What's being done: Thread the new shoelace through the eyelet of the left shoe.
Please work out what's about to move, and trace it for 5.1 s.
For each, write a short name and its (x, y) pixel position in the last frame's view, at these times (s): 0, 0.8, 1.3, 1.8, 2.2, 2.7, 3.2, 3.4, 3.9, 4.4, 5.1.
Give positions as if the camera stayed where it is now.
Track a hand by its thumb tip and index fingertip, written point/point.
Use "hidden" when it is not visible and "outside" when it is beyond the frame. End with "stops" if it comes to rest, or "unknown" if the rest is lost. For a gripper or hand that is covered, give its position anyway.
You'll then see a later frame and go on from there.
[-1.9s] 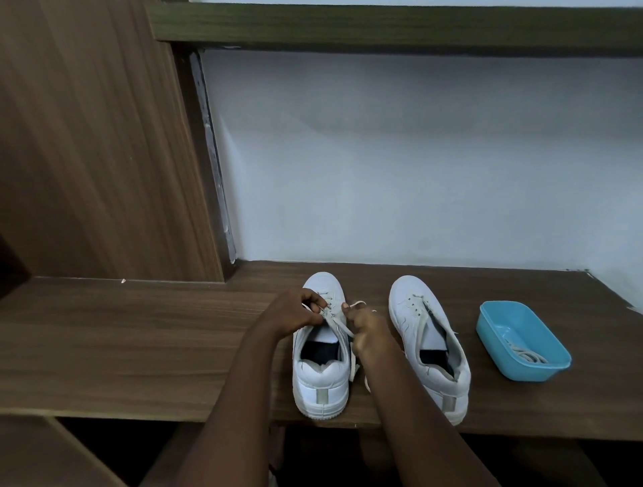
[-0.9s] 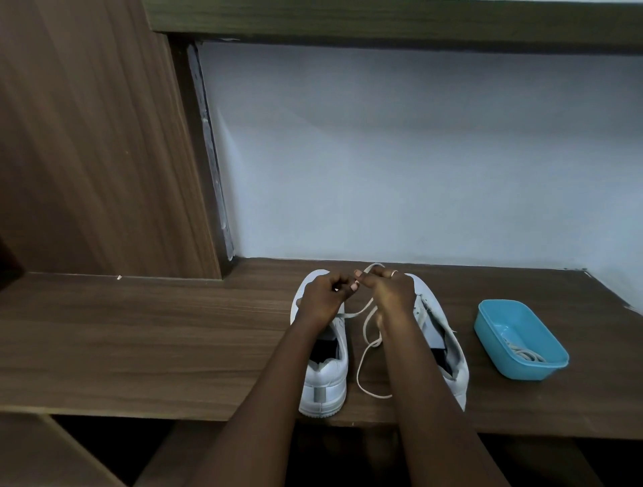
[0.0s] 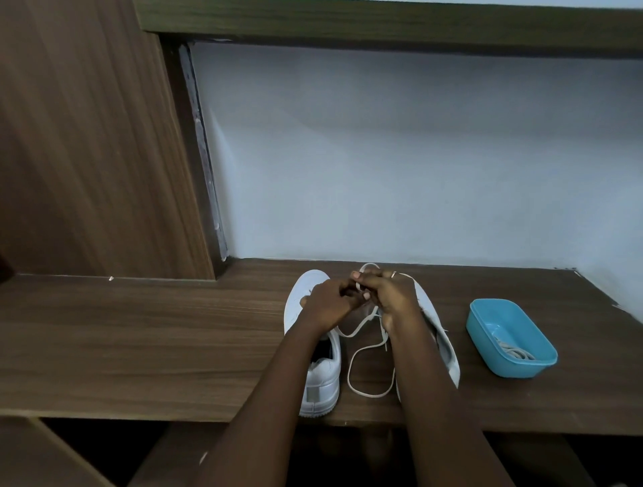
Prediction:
white shoelace: (370, 321) (367, 327) (374, 329) (368, 333) (372, 331) (358, 344) (352, 364) (375, 338) (374, 336) (320, 312) (317, 310)
left hand: (372, 293)/(366, 296) (374, 283)/(368, 293) (377, 329)/(367, 331) (372, 314)/(361, 324) (372, 345)/(361, 336) (310, 327)/(296, 327) (295, 314)/(296, 324) (293, 313)/(294, 322) (297, 312)/(293, 317) (194, 280)/(200, 277) (281, 302)/(269, 311)
right hand: (350, 276)/(361, 275) (354, 268)/(360, 263) (360, 262)/(368, 256) (359, 262)/(365, 258) (375, 252)/(379, 245) (340, 276)/(338, 275) (319, 309)/(311, 311) (316, 307)/(310, 310) (311, 306)/(308, 309) (342, 314)/(328, 312) (338, 311)/(326, 305)

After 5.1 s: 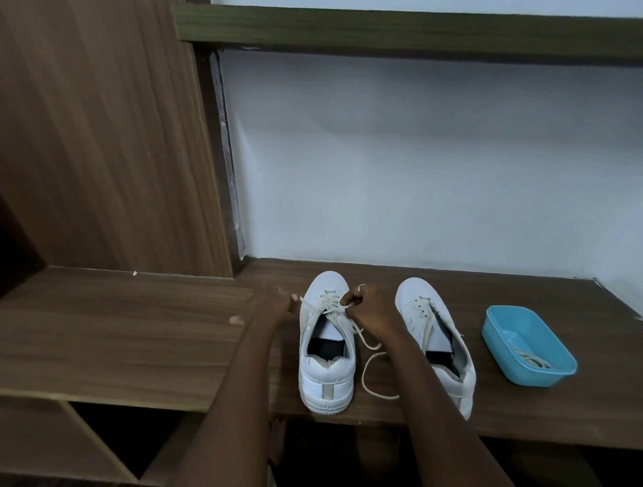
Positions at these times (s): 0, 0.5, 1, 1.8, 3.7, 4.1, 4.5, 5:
white sneaker: (328, 343) (327, 344) (327, 342) (326, 343) hidden (317, 320) stops
white shoelace: (333, 310) (331, 308) (331, 308) (326, 309) hidden (329, 303) (329, 303) (337, 242)
left hand: (298, 300)/(286, 309) (239, 281)/(235, 278) (305, 303)/(307, 303) (311, 303)/(314, 303) unknown

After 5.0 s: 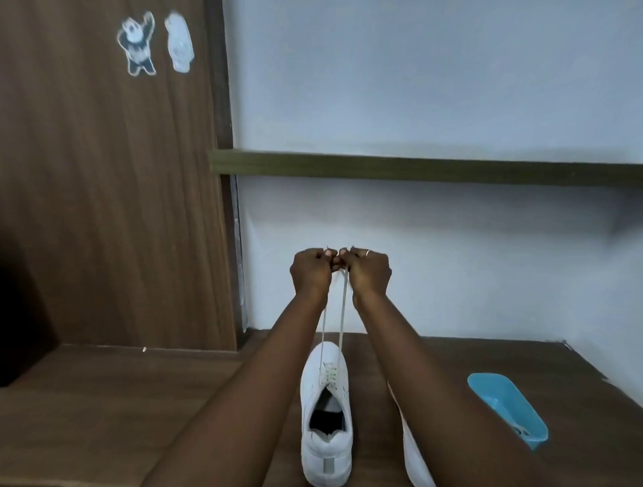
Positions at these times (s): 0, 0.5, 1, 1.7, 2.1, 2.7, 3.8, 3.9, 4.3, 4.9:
white sneaker: (327, 414) (327, 414) (327, 414) (327, 414) (327, 414) (327, 414) (325, 389) (325, 386) (318, 373) (318, 374)
white shoelace: (334, 326) (336, 268) (337, 248) (336, 248) (335, 266) (328, 377) (348, 381) (346, 379) (331, 363) (331, 365)
left hand: (325, 255)/(337, 258) (336, 164)/(334, 162) (341, 120)/(345, 114) (348, 122)/(349, 115) (339, 144)/(343, 144) (310, 327)/(310, 318) (324, 372)/(331, 374) (325, 373)/(333, 378) (331, 371)/(336, 380) (330, 371)/(327, 385)
right hand: (343, 252)/(336, 258) (339, 165)/(340, 168) (347, 123)/(347, 118) (355, 114)/(353, 111) (363, 145)/(359, 141) (384, 310)/(380, 316) (340, 362)/(333, 361) (330, 354)/(324, 352) (316, 330)/(307, 320) (326, 338)/(314, 338)

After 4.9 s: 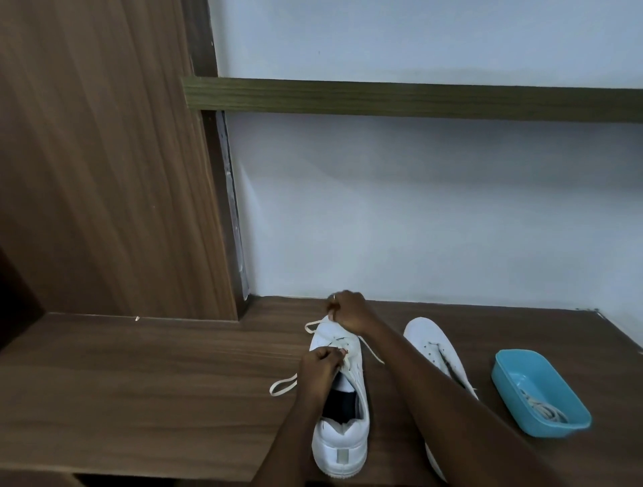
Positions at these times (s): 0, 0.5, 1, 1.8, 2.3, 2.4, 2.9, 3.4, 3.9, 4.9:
white shoelace: (344, 343) (339, 347) (339, 348) (343, 352) (341, 352) (343, 352) (298, 362) (335, 362) (337, 358) (343, 357)
left hand: (342, 351)/(340, 367) (339, 353)/(347, 357) (333, 358)/(328, 351) (348, 360)/(339, 366) (342, 361)/(335, 375) (345, 360)/(334, 384) (205, 329)/(213, 330) (348, 372)/(338, 352) (310, 351)/(320, 354) (322, 326)/(335, 336)
right hand: (338, 314)/(324, 313) (343, 360)/(348, 352) (350, 352)/(347, 360) (353, 363)/(348, 367) (345, 361)/(346, 367) (349, 361)/(347, 366) (349, 357)/(343, 366) (348, 359)/(342, 360) (367, 364)/(353, 363) (379, 343)/(385, 355)

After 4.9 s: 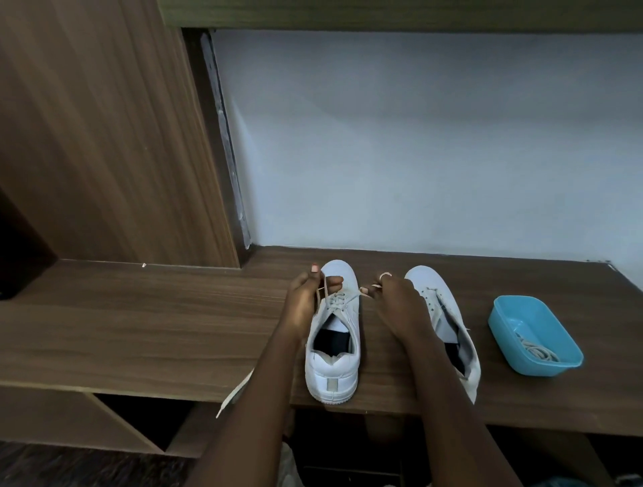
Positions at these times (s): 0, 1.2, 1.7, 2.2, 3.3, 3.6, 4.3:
left hand: (317, 267)/(329, 276) (335, 275)/(341, 288) (333, 275)/(337, 289) (334, 277)/(327, 256) (333, 296)/(333, 276) (331, 284)/(334, 267) (300, 284)/(307, 297)
right hand: (374, 284)/(379, 296) (341, 285)/(338, 273) (354, 270)/(358, 270) (334, 275)/(344, 277) (347, 299)/(340, 296) (346, 304)/(337, 293) (371, 295)/(373, 302)

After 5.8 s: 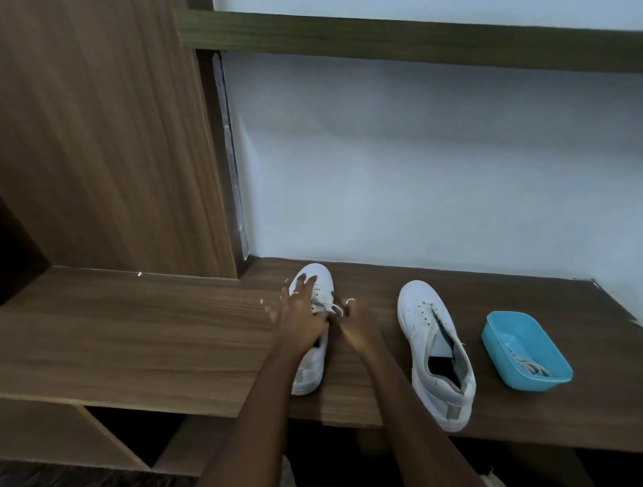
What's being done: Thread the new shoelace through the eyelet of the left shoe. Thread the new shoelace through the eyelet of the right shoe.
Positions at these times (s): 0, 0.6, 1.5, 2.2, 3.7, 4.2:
white shoelace: (323, 305) (305, 305) stops
white sneaker: (437, 353) (435, 356) (406, 352) (399, 345) stops
white shoelace: (530, 365) (530, 365) (530, 365) (513, 361) (474, 330) (478, 324)
left hand: (323, 307)/(313, 273) (434, 332)/(426, 334) (426, 313)/(422, 302) (480, 331)/(477, 333) (464, 329)/(468, 315) (449, 323)/(453, 313)
right hand: (329, 310)/(333, 297) (443, 328)/(447, 326) (479, 314)/(477, 311) (520, 357)/(515, 351) (511, 285)/(506, 267) (566, 288)/(589, 268)

